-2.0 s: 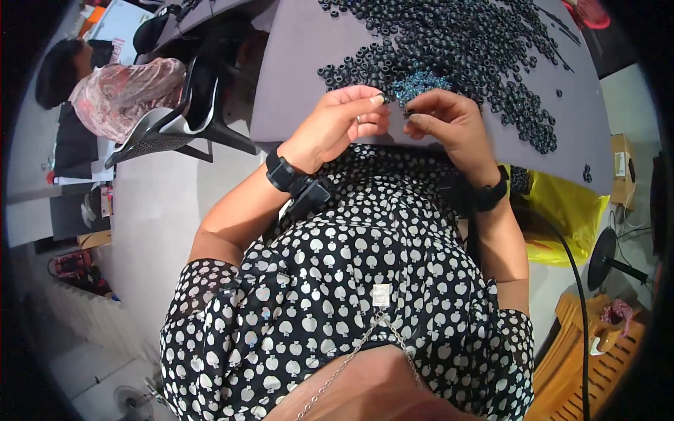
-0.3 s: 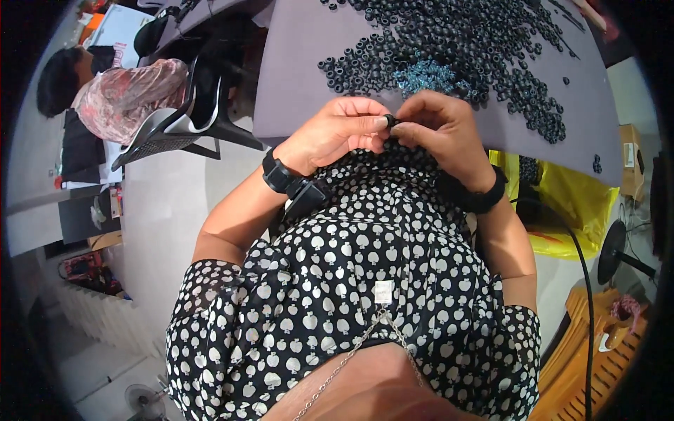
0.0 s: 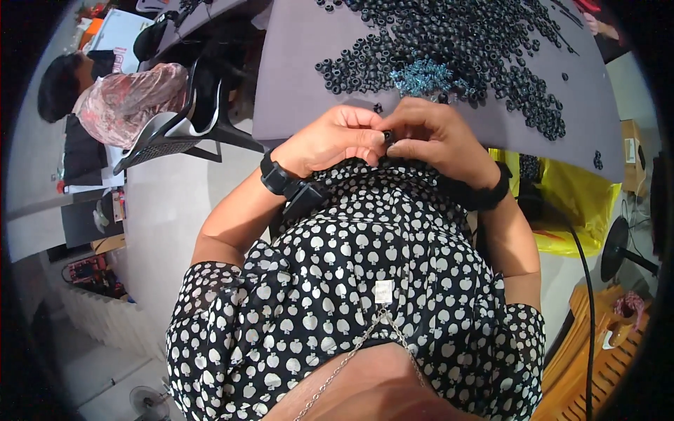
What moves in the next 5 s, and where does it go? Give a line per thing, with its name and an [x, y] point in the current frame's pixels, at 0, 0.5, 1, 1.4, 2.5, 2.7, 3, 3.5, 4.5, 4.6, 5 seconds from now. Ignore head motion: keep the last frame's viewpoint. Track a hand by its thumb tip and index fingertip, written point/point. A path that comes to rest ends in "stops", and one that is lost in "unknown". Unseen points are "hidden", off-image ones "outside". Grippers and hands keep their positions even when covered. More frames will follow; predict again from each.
black plastic ring cap: [388, 137] [487, 86] hidden hidden hidden hidden hidden hidden hidden hidden hidden
black plastic ring cap: hidden hidden hidden hidden [374, 106] [375, 106] [376, 102] [383, 105] [385, 95] [388, 98] [391, 101]
left hand: [378, 133]/[390, 135] [341, 67]/[343, 73] [352, 50]/[346, 42] [350, 56]/[346, 48] [371, 107]/[374, 105] [370, 107]/[373, 105] [365, 100]/[373, 99] [372, 99]/[383, 100] [383, 105]/[382, 94] stops
right hand: [397, 149]/[383, 132] [487, 95]/[482, 86] [527, 105]/[529, 88] [431, 101]/[424, 87] [416, 102]/[411, 96] [415, 99]/[412, 94] [422, 93]/[417, 84] [401, 100]/[397, 96] [400, 101]/[397, 101] [400, 101]/[395, 99] [399, 107]/[394, 109]

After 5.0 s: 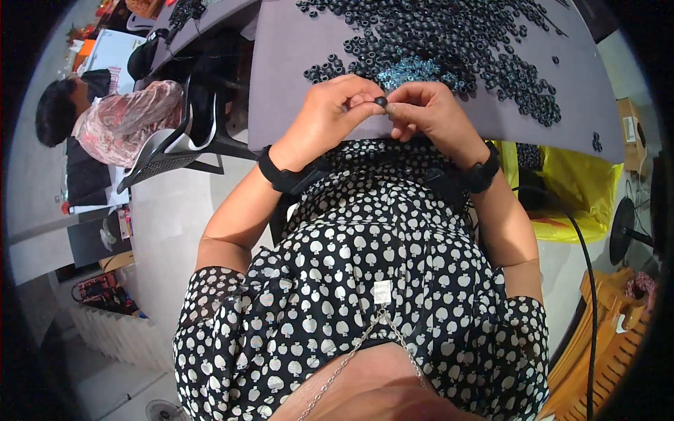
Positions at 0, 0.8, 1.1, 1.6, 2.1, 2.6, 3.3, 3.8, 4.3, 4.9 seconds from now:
black plastic ring cap: [381, 101] [373, 102] [378, 109] [363, 86] [364, 92] [377, 102] [379, 96] hidden hidden hidden
left hand: [377, 107]/[376, 97] [361, 97]/[375, 98] [368, 106]/[377, 104] [358, 88]/[357, 81] [357, 94]/[364, 89] [369, 100]/[375, 98] [377, 103]/[378, 94] [389, 99]/[390, 97] [389, 88]/[392, 97] outside
right hand: [390, 106]/[385, 109] [391, 103]/[387, 95] [394, 105]/[394, 101] [393, 111]/[390, 106] [404, 105]/[400, 93] [380, 112]/[384, 100] [395, 92]/[388, 104] [395, 85]/[395, 106] [399, 85]/[410, 99] [414, 92]/[427, 106]

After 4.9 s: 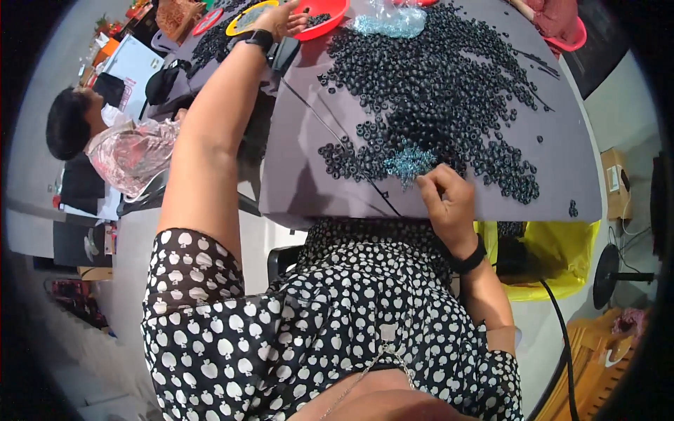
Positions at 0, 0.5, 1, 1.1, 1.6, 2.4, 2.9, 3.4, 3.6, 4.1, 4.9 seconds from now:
black plastic ring cap: hidden hidden hidden hidden hidden hidden [355, 131] [368, 176] [365, 177] [372, 180] [384, 202]
left hand: [291, 2]/[296, 11] [347, 135]/[348, 125] [345, 124]/[343, 114] [349, 118]/[349, 110] [358, 117]/[362, 112] [352, 127]/[349, 121] [349, 134]/[353, 131] [361, 170]/[376, 170] [359, 172]/[372, 173] [363, 178]/[378, 173] [379, 201]/[386, 177]
right hand: [421, 177]/[429, 188] [425, 174]/[429, 177] [393, 189]/[391, 181] [394, 189]/[392, 182] [393, 190]/[394, 183] [438, 177]/[439, 172] [420, 183]/[419, 176] [418, 183]/[419, 177] [412, 185]/[413, 179] [419, 181]/[416, 173] [393, 202]/[390, 196]

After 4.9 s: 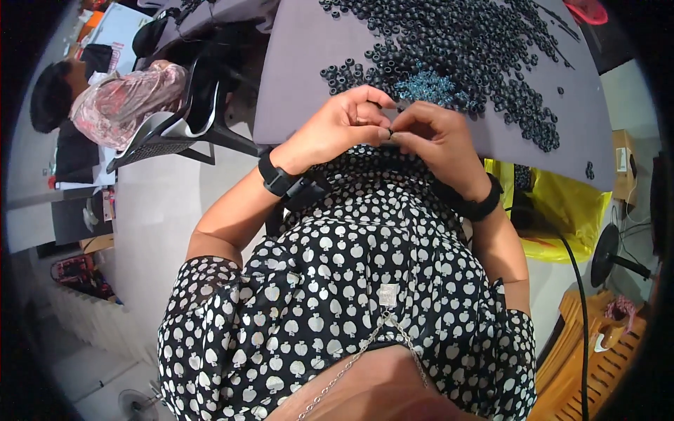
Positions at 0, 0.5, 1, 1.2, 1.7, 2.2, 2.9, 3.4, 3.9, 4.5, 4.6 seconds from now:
small black plastic insert: [399, 110] [399, 110] [404, 108] [408, 111] [397, 124] [401, 122] hidden hidden hidden hidden hidden
black plastic ring cap: [390, 133] [390, 154] [378, 117] [378, 114] [391, 124] [387, 119] [395, 139] [395, 124] [398, 143] [420, 149] [444, 125]
left hand: [383, 131]/[392, 105] [384, 154]/[395, 139] [366, 113]/[376, 118] [367, 111]/[375, 115] [380, 117]/[390, 120] [375, 113]/[387, 116] [386, 134]/[392, 140] [386, 125]/[394, 126] [389, 137]/[402, 139] [397, 128]/[400, 135] [376, 81]/[380, 91]
right hand: [399, 133]/[396, 126] [393, 161]/[393, 152] [416, 110]/[413, 103] [415, 114]/[416, 108] [399, 128]/[402, 124] [405, 126]/[404, 119] [401, 140]/[394, 132] [403, 127]/[405, 126] [403, 151]/[389, 132] [427, 150]/[424, 141] [444, 134]/[440, 125]

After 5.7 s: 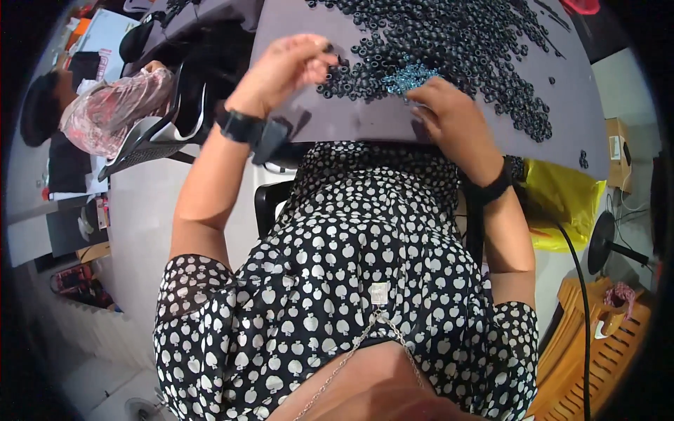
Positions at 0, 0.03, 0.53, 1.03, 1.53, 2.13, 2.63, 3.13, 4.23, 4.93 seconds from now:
black plastic ring cap: [329, 48] [333, 57] [353, 101] [368, 110] [375, 116] [379, 116] [374, 102] [378, 103] [378, 105] [378, 109]
left hand: [321, 39]/[328, 47] [324, 47]/[334, 54] [344, 97]/[362, 96] [360, 112]/[375, 100] [370, 120]/[381, 97] [375, 122]/[387, 98] [364, 98]/[375, 94] [366, 103]/[376, 99] [367, 103]/[378, 94] [367, 106]/[379, 100]
right hand: [420, 109]/[415, 95] [418, 109]/[413, 96] [417, 105]/[416, 101] [417, 111]/[412, 103] [394, 122]/[390, 120] [398, 120]/[395, 119] [395, 111]/[394, 108] [390, 113]/[390, 111] [397, 106]/[389, 98] [394, 110]/[387, 100]

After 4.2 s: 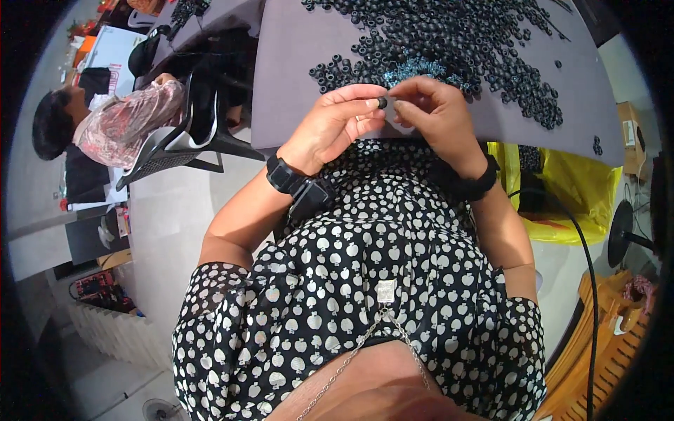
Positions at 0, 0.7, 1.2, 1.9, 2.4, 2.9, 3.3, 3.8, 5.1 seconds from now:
black plastic ring cap: [382, 102] [383, 106] [376, 101] [360, 103] [348, 106] [352, 103] [356, 102] [386, 94] [387, 110]
small black plastic insert: hidden hidden hidden hidden hidden hidden hidden [409, 99] [394, 112]
left hand: [371, 100]/[382, 91] [371, 104]/[383, 96] [364, 97]/[374, 92] [378, 144]/[389, 122] [341, 104]/[348, 105] [344, 100]/[350, 102] [348, 101]/[353, 103] [375, 91]/[383, 98] [375, 104]/[387, 106]
right hand: [400, 102]/[392, 94] [398, 106]/[390, 96] [393, 108]/[391, 102] [387, 152]/[384, 147] [384, 98]/[379, 90] [384, 93]/[384, 88] [393, 100]/[390, 94] [418, 100]/[414, 94] [402, 118]/[401, 109]

